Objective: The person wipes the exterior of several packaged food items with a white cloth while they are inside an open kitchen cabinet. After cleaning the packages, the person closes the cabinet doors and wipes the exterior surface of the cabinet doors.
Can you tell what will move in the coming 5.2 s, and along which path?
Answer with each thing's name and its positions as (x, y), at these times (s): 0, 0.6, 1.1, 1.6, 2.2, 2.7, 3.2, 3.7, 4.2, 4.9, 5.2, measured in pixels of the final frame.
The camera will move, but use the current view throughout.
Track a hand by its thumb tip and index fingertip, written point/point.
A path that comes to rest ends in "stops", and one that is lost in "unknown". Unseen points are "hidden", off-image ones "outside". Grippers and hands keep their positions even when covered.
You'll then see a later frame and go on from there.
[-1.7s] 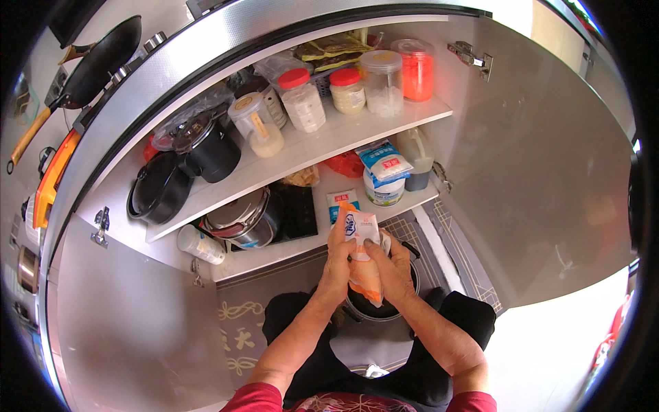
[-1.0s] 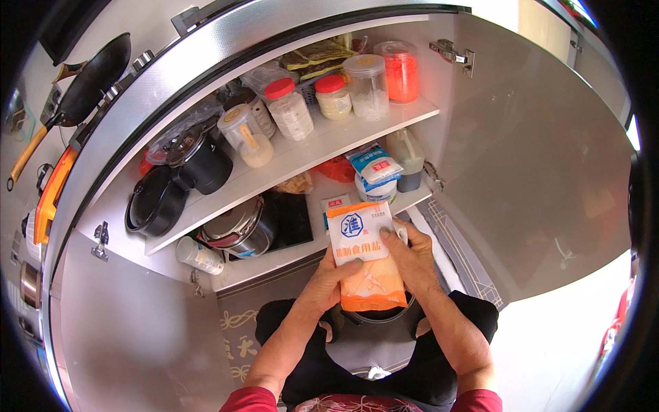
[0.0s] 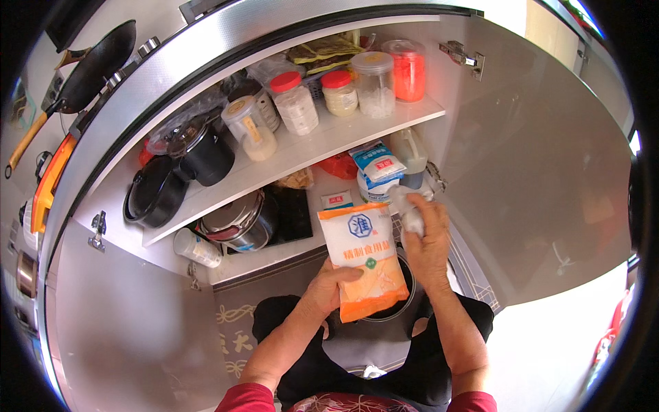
orange and white salt bag: (364, 261) (331, 233) (327, 228) (336, 236) (345, 246) (336, 256) (357, 225) (380, 161) (372, 162) (380, 161) (380, 161)
white cloth: (410, 211) (332, 277) (348, 257) (361, 287) (399, 239) (398, 283) (386, 285) (377, 288) (370, 292) stops
left hand: (358, 273)/(368, 243) (306, 229)/(338, 219) (318, 237)/(340, 221) (317, 236)/(335, 217) (338, 260)/(344, 228) (332, 256)/(336, 240) (342, 218)/(348, 212) (371, 155)/(369, 149) (359, 153)/(342, 144) (321, 219)/(306, 214) (333, 231)/(319, 229)
right hand: (403, 236)/(406, 199) (342, 303)/(318, 285) (355, 281)/(338, 261) (373, 305)/(356, 286) (398, 242)/(396, 210) (401, 289)/(384, 269) (397, 303)/(378, 286) (387, 304)/(369, 288) (379, 306)/(363, 293) (376, 310)/(363, 300) (376, 312)/(366, 300)

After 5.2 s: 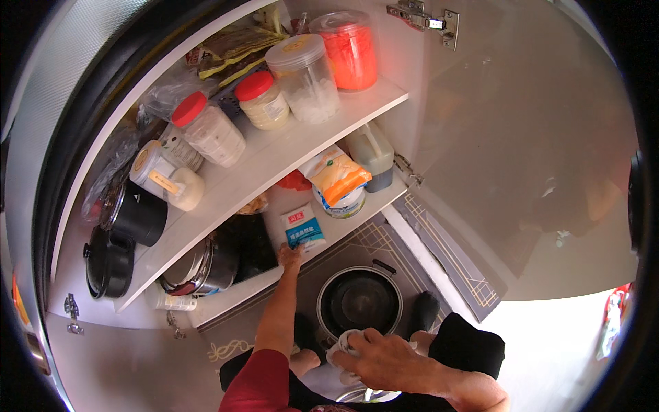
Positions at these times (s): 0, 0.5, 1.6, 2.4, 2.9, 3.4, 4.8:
white cloth: (343, 348) (341, 347) (333, 302) (280, 306) (280, 293) (281, 314) (310, 278)
blue and white salt bag: (303, 229) (301, 236) hidden outside outside hidden outside
left hand: (302, 246)/(287, 246) (302, 246)/(298, 242) (286, 303)/(320, 277) (252, 307)/(300, 274) (259, 297)/(296, 267) (210, 299)/(254, 263) (223, 305)/(261, 273)
right hand: (354, 367)/(340, 355) (352, 367)/(339, 355) (349, 327)/(335, 308) (313, 327)/(273, 327) (307, 322)/(275, 313) (301, 337)/(272, 323) (312, 310)/(314, 269)

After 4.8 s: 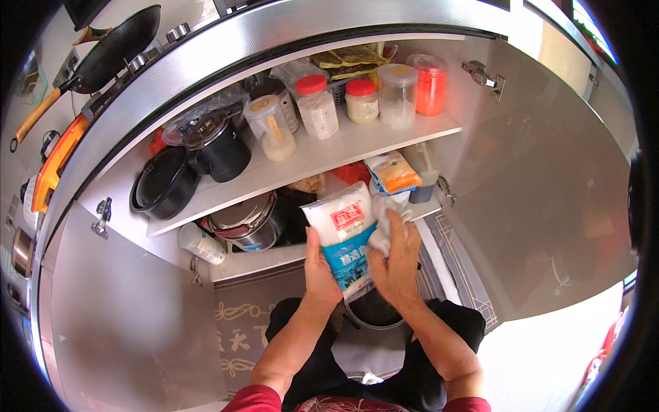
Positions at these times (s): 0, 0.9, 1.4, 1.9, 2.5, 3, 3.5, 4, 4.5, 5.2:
white cloth: (386, 220) (371, 225) (412, 244) (400, 229) (408, 240) (340, 266) (325, 274) (373, 240) (325, 281) (363, 244)
blue and white salt bag: (346, 241) (355, 259) (341, 238) (356, 248) (364, 251) (353, 245) (357, 249) (331, 263) (348, 251) (361, 277)
left hand: (309, 228)/(345, 214) (326, 233)/(365, 224) (318, 228)/(339, 215) (347, 243)/(360, 229) (352, 241)/(340, 229) (333, 243)/(360, 232) (334, 246)/(361, 233) (313, 234)/(342, 216) (329, 241)/(361, 228) (344, 242)/(378, 240)
right hand: (376, 250)/(393, 212) (381, 259)/(364, 231) (412, 239)/(421, 209) (397, 243)/(406, 211) (386, 249)/(393, 217) (346, 287)/(337, 254) (330, 295)/(319, 267) (365, 253)/(381, 219) (336, 300)/(318, 277) (366, 266)/(359, 235)

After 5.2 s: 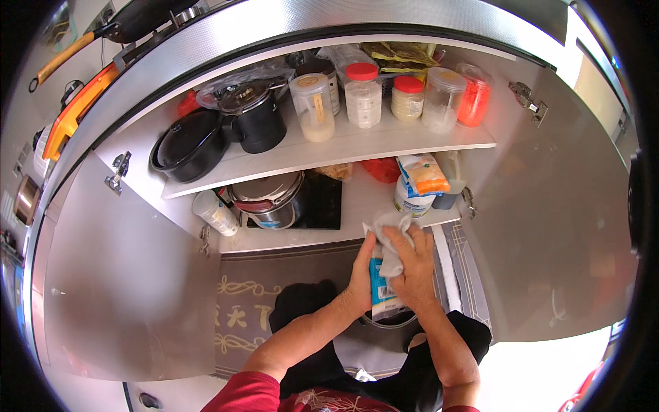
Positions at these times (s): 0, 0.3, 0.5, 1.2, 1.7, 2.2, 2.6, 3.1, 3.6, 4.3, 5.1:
white cloth: (391, 239) (375, 266) (407, 251) (416, 236) (368, 293) (428, 255) (399, 288) (449, 231) (431, 245) (415, 257) (399, 309)
blue and white salt bag: (383, 272) (359, 242) (363, 245) (380, 250) (356, 220) (390, 226) (376, 229) (412, 262) (400, 259) (397, 269) (364, 267)
left hand: (372, 234)/(405, 238) (346, 229)/(370, 218) (347, 236)/(373, 219) (387, 250)/(386, 234) (348, 219)/(361, 213) (367, 219)/(385, 209) (350, 214)/(379, 210) (387, 230)/(421, 233) (381, 230)/(406, 234) (390, 242)/(405, 243) (363, 253)/(363, 251)
right hand: (390, 261)/(390, 229) (373, 289)/(373, 257) (399, 261)/(411, 230) (410, 255)/(417, 221) (375, 311)/(372, 280) (420, 245)/(428, 217) (391, 292)/(394, 260) (450, 249)/(451, 221) (434, 269)/(425, 238) (417, 274)/(414, 241) (406, 322)/(391, 304)

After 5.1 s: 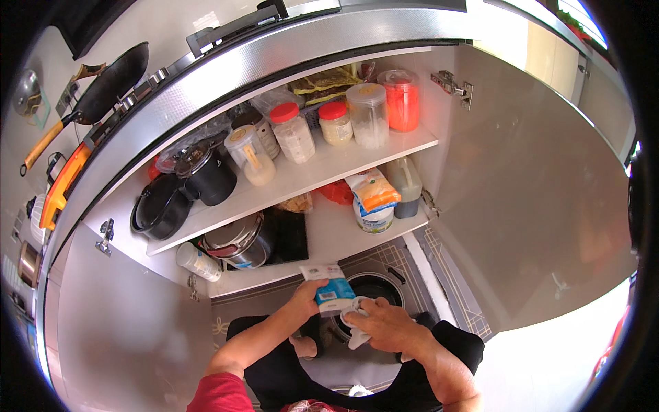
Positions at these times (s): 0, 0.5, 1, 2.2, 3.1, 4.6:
blue and white salt bag: (332, 289) (374, 198) (377, 188) (380, 185) (373, 185) (373, 185)
black pot with silver rim: (369, 305) (369, 305) (369, 305) (369, 305) (369, 305) (312, 227)
left hand: (328, 277)/(331, 274) (364, 189)/(363, 188) (363, 177)/(350, 171) (378, 201)/(388, 182) (362, 240)/(348, 218) (304, 258)/(307, 257)
right hand: (368, 335)/(348, 320) (364, 338)/(346, 323) (359, 332)/(353, 321) (355, 332)/(353, 324) (355, 346)/(353, 333) (351, 343)/(347, 332)

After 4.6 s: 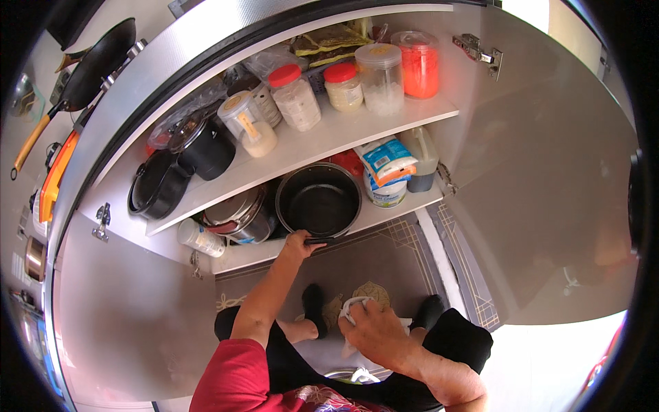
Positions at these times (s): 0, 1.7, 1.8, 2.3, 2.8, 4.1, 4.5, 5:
white cloth: (353, 312) (363, 304) (365, 298) (387, 274) (381, 274) (376, 290) (374, 287) (381, 283)
black pot with silver rim: (318, 201) (326, 181) stops
glossy grey cabinet door: (137, 314) (137, 314) (137, 314) (137, 314) (142, 312) (193, 244) (200, 215) (200, 205)
left hand: (310, 233)/(313, 232) (322, 209)/(324, 221) (327, 223)/(330, 232) (282, 267)/(281, 254) unknown
right hand: (355, 333)/(351, 322) (363, 321)/(362, 311) (372, 312)/(366, 300) (400, 284)/(381, 266) (394, 278)/(374, 265) (391, 297)/(369, 287) (388, 298)/(366, 285) (394, 297)/(372, 281)

